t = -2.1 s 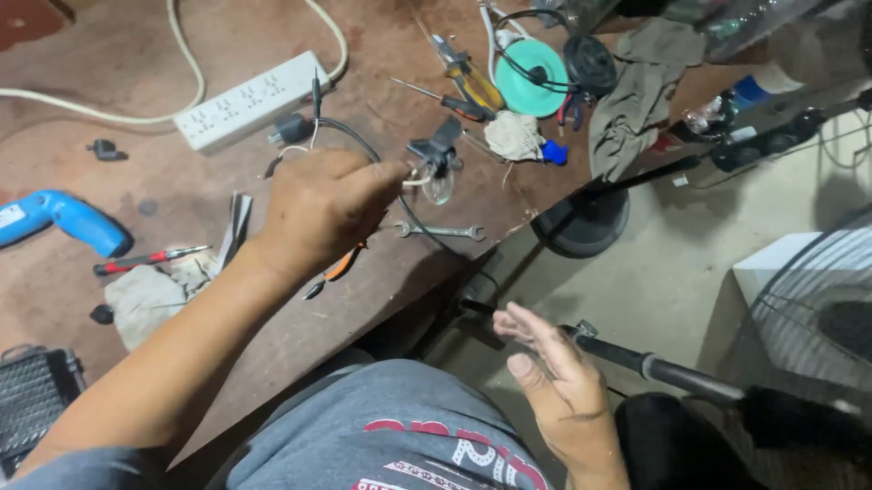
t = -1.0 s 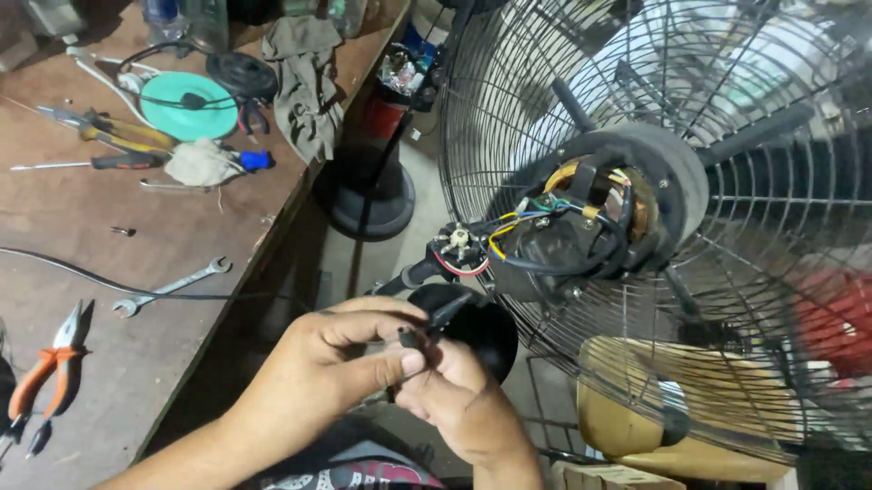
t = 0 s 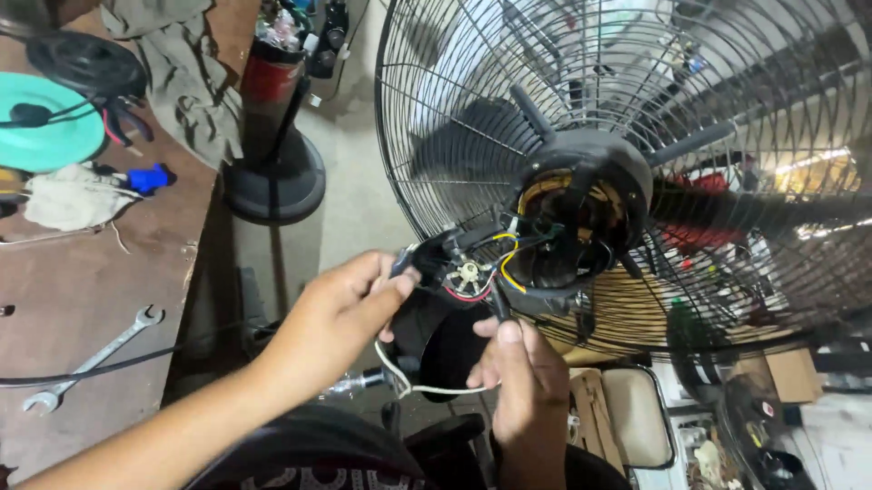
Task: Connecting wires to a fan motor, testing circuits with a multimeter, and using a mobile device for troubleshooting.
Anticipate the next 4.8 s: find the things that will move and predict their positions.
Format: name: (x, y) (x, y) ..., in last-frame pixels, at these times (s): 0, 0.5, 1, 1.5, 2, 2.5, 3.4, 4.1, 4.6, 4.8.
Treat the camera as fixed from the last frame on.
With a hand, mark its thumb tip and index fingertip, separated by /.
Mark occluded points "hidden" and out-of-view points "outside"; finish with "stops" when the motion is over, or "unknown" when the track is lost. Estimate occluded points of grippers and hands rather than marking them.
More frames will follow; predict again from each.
test lamp with bulb, white leads and black probes: (386, 376) (398, 367) (391, 348) (386, 333) (382, 344) (372, 351) (390, 338) (413, 352) (382, 354) (391, 359)
left hand: (410, 279)/(378, 308) (454, 277)/(476, 268) (449, 297)/(473, 253) (444, 295)/(475, 248) (422, 312)/(429, 272) (389, 272)/(395, 269) (423, 274)/(431, 276) (448, 284)/(430, 291) (438, 305)/(454, 250) (445, 299)/(464, 258)
right hand: (514, 328)/(474, 336) (512, 311)/(475, 308) (508, 313)/(477, 312) (503, 302)/(475, 305) (497, 302)/(471, 305) (494, 303)/(468, 302) stops

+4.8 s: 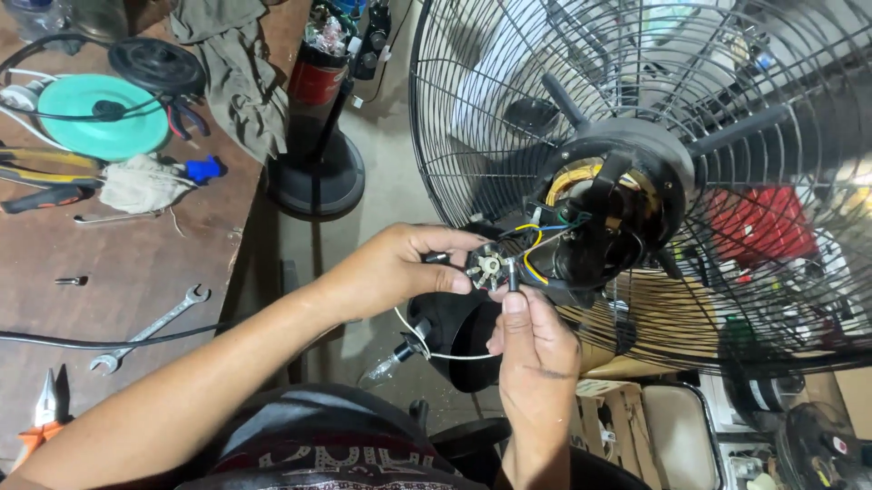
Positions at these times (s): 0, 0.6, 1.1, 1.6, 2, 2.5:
right hand: (515, 299)/(492, 293) (509, 298)/(494, 297) (506, 301)/(485, 295) (501, 298)/(480, 300) stops

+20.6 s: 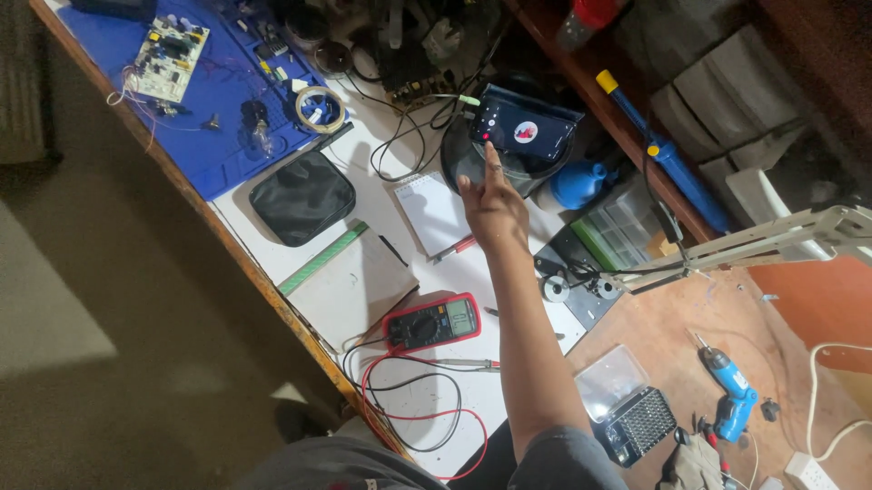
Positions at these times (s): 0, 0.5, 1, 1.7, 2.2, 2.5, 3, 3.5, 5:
red-capped marker pen: (456, 248) (456, 248) (456, 248) (456, 248) (456, 248) (456, 248) (456, 248) (456, 248) (489, 251)
right hand: (461, 179)/(487, 143) (465, 208)/(492, 177) (506, 255)/(529, 232) (436, 412)/(467, 388) (407, 444)/(438, 424) (415, 431)/(444, 413) (415, 418)/(438, 415) (425, 414)/(437, 413) (425, 417)/(434, 416)

